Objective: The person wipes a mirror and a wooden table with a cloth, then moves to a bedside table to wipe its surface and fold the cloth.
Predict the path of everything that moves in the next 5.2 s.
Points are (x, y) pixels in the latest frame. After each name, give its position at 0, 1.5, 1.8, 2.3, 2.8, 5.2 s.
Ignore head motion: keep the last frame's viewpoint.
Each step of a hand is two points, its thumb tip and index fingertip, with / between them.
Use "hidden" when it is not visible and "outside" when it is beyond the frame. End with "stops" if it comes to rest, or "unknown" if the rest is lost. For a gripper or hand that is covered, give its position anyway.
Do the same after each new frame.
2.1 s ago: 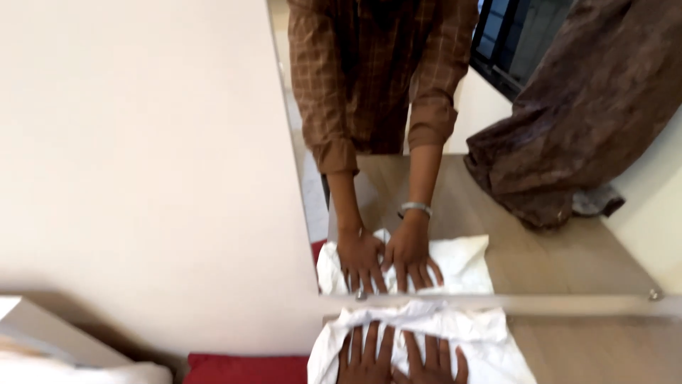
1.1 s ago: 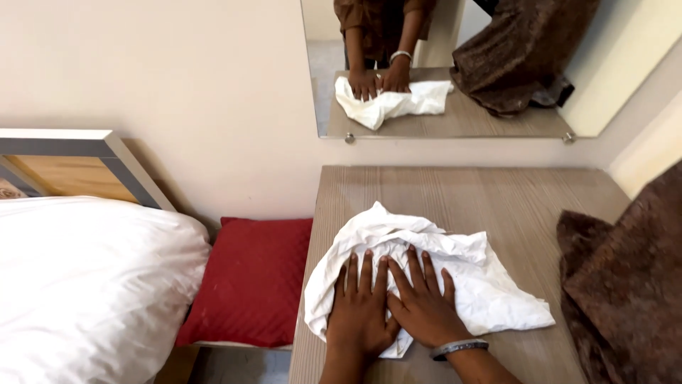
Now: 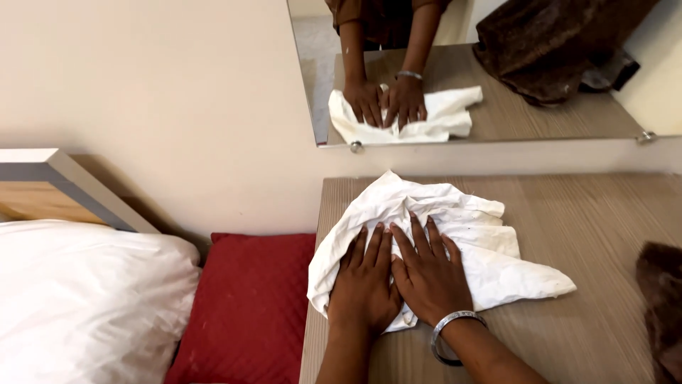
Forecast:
white cloth: (418, 254) (407, 189) (414, 237) (417, 267) (406, 244) (416, 264)
left hand: (396, 267)/(387, 232) (387, 200)/(380, 169) (387, 252)/(379, 214) (379, 276)/(375, 250) (365, 241)/(355, 217) (369, 292)/(354, 263)
right hand: (397, 261)/(396, 224) (391, 196)/(392, 164) (392, 248)/(394, 211) (391, 282)/(405, 257) (383, 255)/(383, 215) (392, 276)/(393, 236)

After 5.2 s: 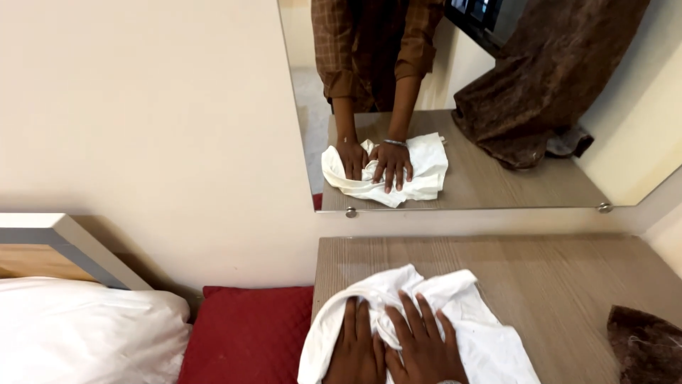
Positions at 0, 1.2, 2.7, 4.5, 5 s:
white cloth: (413, 335) (413, 283) (427, 375) (412, 373) (425, 332)
left hand: (367, 365)/(352, 332) (372, 265)/(362, 250) (387, 365)/(372, 328) unknown
right hand: (390, 348)/(391, 306) (385, 275)/(384, 247) (400, 376)/(398, 325) (388, 375)/(393, 335) (407, 345)/(412, 326)

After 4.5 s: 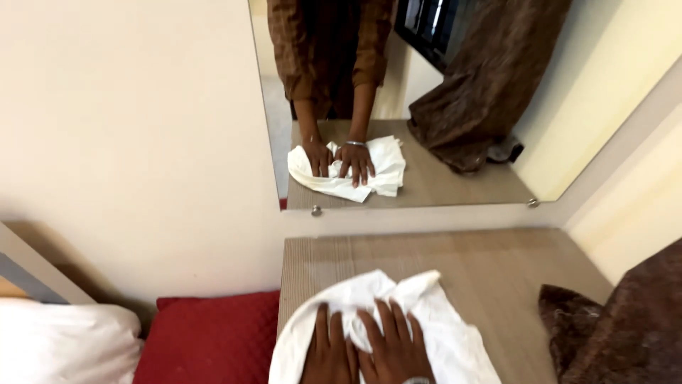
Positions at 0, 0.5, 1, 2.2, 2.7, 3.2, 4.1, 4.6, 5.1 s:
white cloth: (384, 339) (395, 306) (384, 272) (389, 315) (399, 337) (385, 293) (387, 268) (411, 341) outside
right hand: (362, 344)/(365, 307) (379, 319)/(383, 301) (368, 281)/(368, 246) (367, 328)/(373, 296) (368, 357)/(382, 328) (363, 301)/(367, 267) (362, 261)/(362, 233) (384, 348)/(381, 304) outside

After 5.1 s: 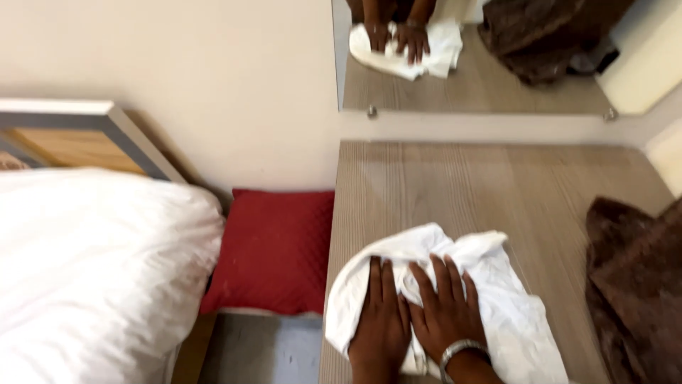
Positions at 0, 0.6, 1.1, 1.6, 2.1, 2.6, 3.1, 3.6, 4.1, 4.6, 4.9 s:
white cloth: (442, 304) (437, 310) (448, 225) (482, 171) (551, 173) (617, 188) (627, 228) (528, 291) (437, 318) (410, 282) (410, 247)
left hand: (400, 297)/(382, 261) (397, 300)/(381, 266) (412, 216)/(395, 191) (448, 165)/(431, 144) (525, 169)/(501, 145) (596, 182)/(576, 156) (601, 221)/(583, 191) (498, 296)/(481, 261) unknown
right hand: (410, 301)/(412, 261) (409, 305)/(412, 269) (421, 222)/(423, 193) (458, 169)/(456, 146) (534, 173)/(527, 147) (602, 188)/(603, 162) (605, 226)/(613, 195) (510, 296)/(519, 255) (418, 333)/(422, 289) (390, 290)/(390, 246) (387, 250)/(388, 212)

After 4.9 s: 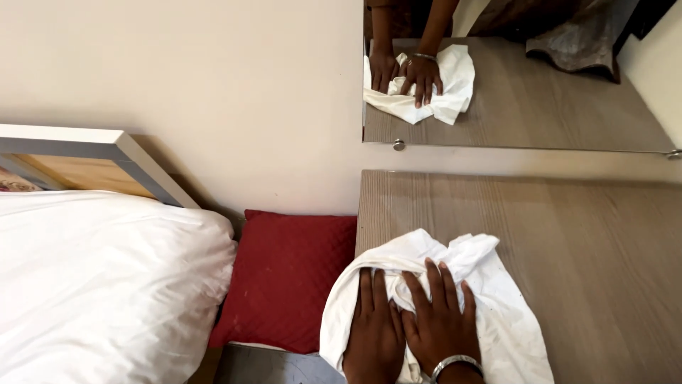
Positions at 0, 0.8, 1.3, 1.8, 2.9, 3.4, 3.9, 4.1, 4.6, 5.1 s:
white cloth: (432, 311) (426, 217) (427, 215) (433, 281) outside outside outside outside (679, 300) outside
left hand: (393, 305)/(377, 272) (391, 210)/(377, 186) (392, 200)/(378, 177) (398, 266)/(383, 236) unknown
right hand: (405, 311)/(407, 267) (402, 215)/(407, 186) (404, 203)/(409, 176) (409, 272)/(416, 239) outside outside outside (669, 368)/outside (666, 298)/outside (680, 253)/outside

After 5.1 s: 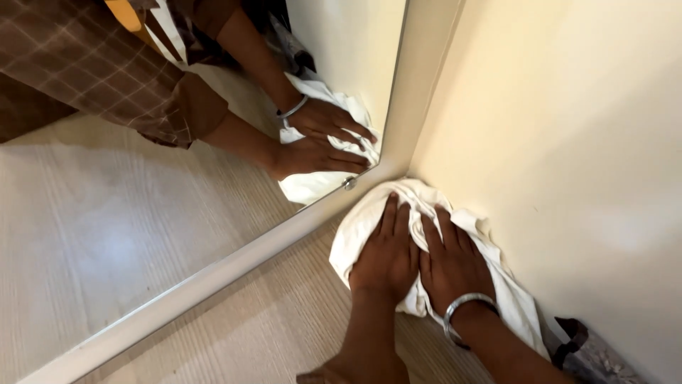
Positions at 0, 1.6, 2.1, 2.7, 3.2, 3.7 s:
white cloth: (432, 258) hidden outside outside outside outside

